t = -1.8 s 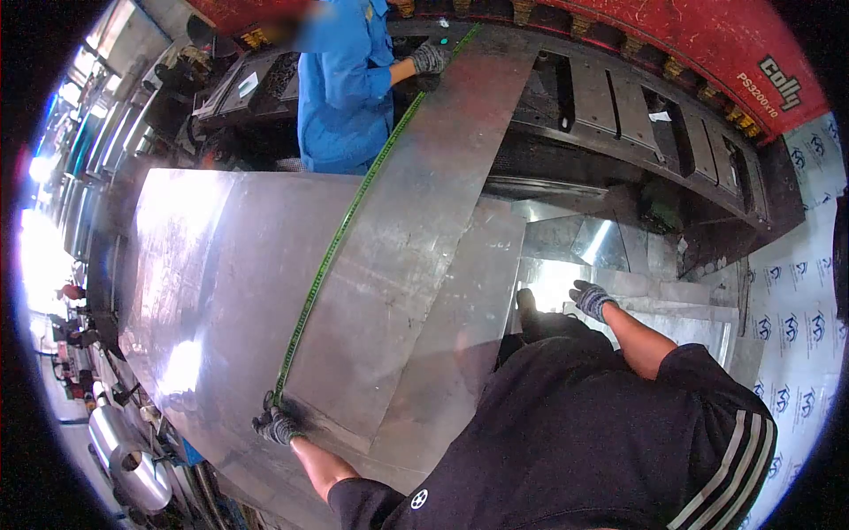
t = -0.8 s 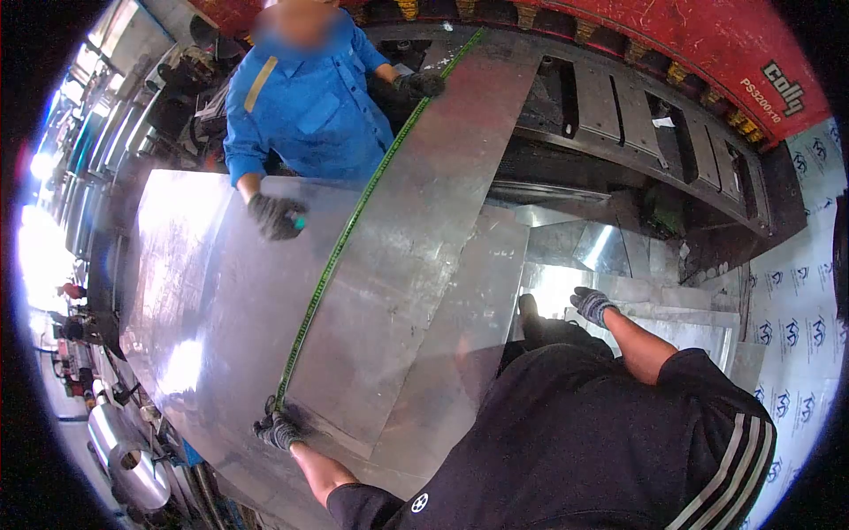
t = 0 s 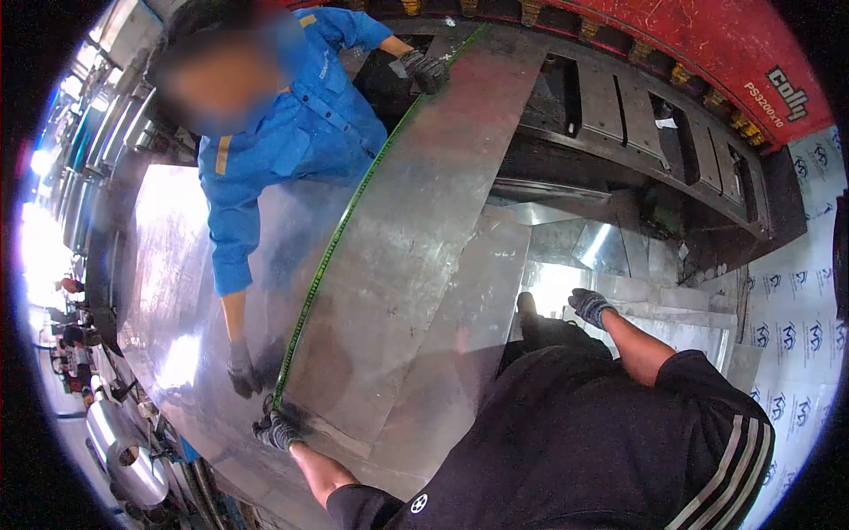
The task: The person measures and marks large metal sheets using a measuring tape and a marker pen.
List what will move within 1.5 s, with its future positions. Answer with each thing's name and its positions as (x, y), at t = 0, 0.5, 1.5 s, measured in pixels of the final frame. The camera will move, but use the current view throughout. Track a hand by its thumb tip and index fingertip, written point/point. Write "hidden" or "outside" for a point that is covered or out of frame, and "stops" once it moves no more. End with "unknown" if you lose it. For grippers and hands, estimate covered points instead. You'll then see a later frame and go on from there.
green measuring tape: (341, 225) (314, 216) hidden
left hand: (269, 413)/(254, 416) (254, 424)/(248, 424) (263, 379)/(241, 382)

